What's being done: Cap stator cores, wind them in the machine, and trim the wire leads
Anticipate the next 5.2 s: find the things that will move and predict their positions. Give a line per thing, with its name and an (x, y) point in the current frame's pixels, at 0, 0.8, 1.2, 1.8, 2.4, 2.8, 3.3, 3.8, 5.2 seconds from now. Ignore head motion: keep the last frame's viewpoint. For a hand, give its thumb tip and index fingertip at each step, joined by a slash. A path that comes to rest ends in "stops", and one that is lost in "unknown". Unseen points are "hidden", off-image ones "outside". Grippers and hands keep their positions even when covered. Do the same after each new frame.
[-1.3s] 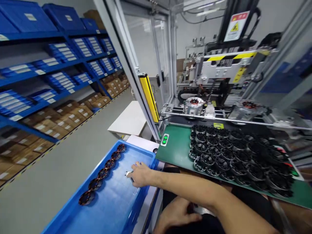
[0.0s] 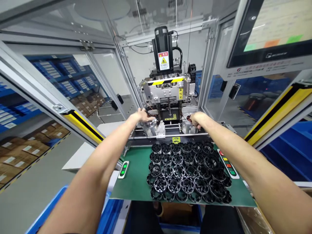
copper-wound stator: (146, 136) (133, 166) (135, 161) (135, 157) stops
copper-wound stator: (187, 115) (180, 111) (138, 163) (143, 157) stops
capped stator core: hidden hidden hidden (156, 188) (176, 186) (175, 195) (173, 212) (173, 216) (193, 111)
capped stator core: hidden hidden hidden (148, 194) (161, 184) (152, 195) (151, 218) (151, 222) (141, 194)

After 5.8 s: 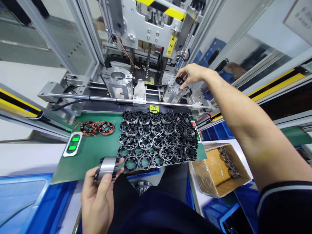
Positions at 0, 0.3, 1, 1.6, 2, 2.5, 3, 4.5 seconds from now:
capped stator core: (108, 169) (110, 175) (102, 186) (110, 185) (108, 179) (116, 61) (116, 68) hidden
left hand: (110, 170)/(105, 170) (112, 176)/(105, 174) (104, 193)/(94, 179) (94, 196)/(113, 178) (99, 177)/(110, 155) (102, 151)/(96, 154) (101, 153)/(99, 160) (97, 154)/(98, 161)
right hand: (179, 90)/(176, 79) (180, 89)/(176, 78) (156, 63)/(161, 70) (106, 169)/(109, 169) (105, 197)/(126, 171) (114, 76)/(114, 58) (118, 82)/(113, 69) (70, 55)/(83, 63)

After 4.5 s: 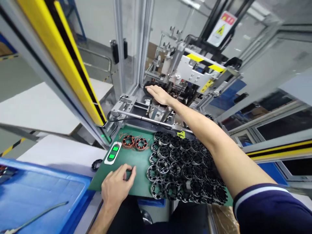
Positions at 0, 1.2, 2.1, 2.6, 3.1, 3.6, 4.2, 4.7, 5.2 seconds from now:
steel stator core: hidden hidden hidden hidden hidden (252, 205) (248, 210) (259, 223) outside
steel stator core: hidden hidden hidden hidden hidden (252, 197) (244, 204) (252, 225) outside
left hand: (132, 165)/(129, 173) (135, 165)/(130, 170) (137, 169)/(131, 169) (158, 207)/(151, 205) outside/(279, 233) (253, 205)/(248, 196) (246, 214)/(244, 205) outside/(265, 222) outside
right hand: (144, 86)/(143, 89) (230, 172)/(229, 170) outside unknown

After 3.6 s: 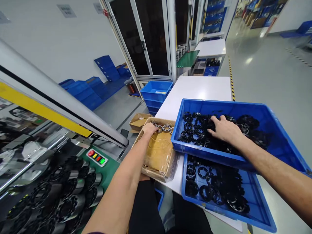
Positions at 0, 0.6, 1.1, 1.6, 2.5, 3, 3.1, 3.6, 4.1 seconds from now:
steel stator core: (160, 128) (158, 137) (156, 141) outside outside outside outside outside outside
steel stator core: (155, 125) (154, 138) (157, 148) outside outside outside outside outside outside
black plastic end cap: hidden hidden hidden (225, 116) outside outside outside outside outside
black plastic end cap: hidden hidden hidden (238, 146) outside outside outside outside outside
left hand: (159, 129)/(155, 127) (159, 141)/(156, 137) (162, 134)/(160, 134) outside/(129, 231) outside outside outside outside outside
right hand: (207, 129)/(210, 121) (208, 124)/(206, 118) (204, 124)/(206, 118) (212, 120)/(208, 106) outside outside outside outside outside

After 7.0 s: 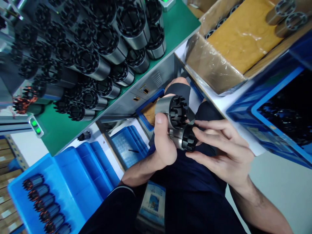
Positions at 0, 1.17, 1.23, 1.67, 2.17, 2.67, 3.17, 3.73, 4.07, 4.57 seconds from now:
steel stator core: (166, 110) (167, 131) (172, 135) (189, 149) (189, 149) (189, 148) hidden hidden hidden hidden
steel stator core: (177, 137) (184, 164) (181, 158) (189, 133) (189, 131) (190, 130) (194, 131) (188, 131) (184, 131) (184, 129)
black plastic end cap: (189, 138) hidden hidden hidden hidden (182, 124) (183, 128) (177, 128) (174, 128) (174, 128)
black plastic end cap: hidden hidden hidden hidden hidden outside (211, 133) (199, 132) (199, 135) (199, 132)
black plastic end cap: hidden hidden hidden hidden hidden hidden (238, 151) (228, 162) (226, 161) (228, 164)
left hand: (153, 110)/(185, 117) (175, 114)/(170, 107) unknown
right hand: (186, 152)/(197, 129) (177, 175)/(176, 142) (173, 168)/(176, 137) (267, 100)/(266, 99) (263, 98)/(271, 93) outside (216, 139)/(220, 126) (197, 151)/(211, 121) (195, 152)/(212, 122) (195, 153)/(209, 125)

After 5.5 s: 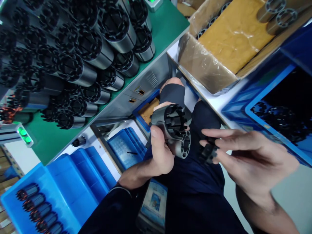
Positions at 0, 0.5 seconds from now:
steel stator core: (180, 144) (172, 143)
steel stator core: (163, 121) (148, 126)
black plastic end cap: (175, 121) (159, 127)
black plastic end cap: (209, 151) (183, 144)
left hand: (144, 127)/(181, 108) (129, 130)/(168, 110)
right hand: (205, 147)/(216, 146) (184, 158)/(188, 132)

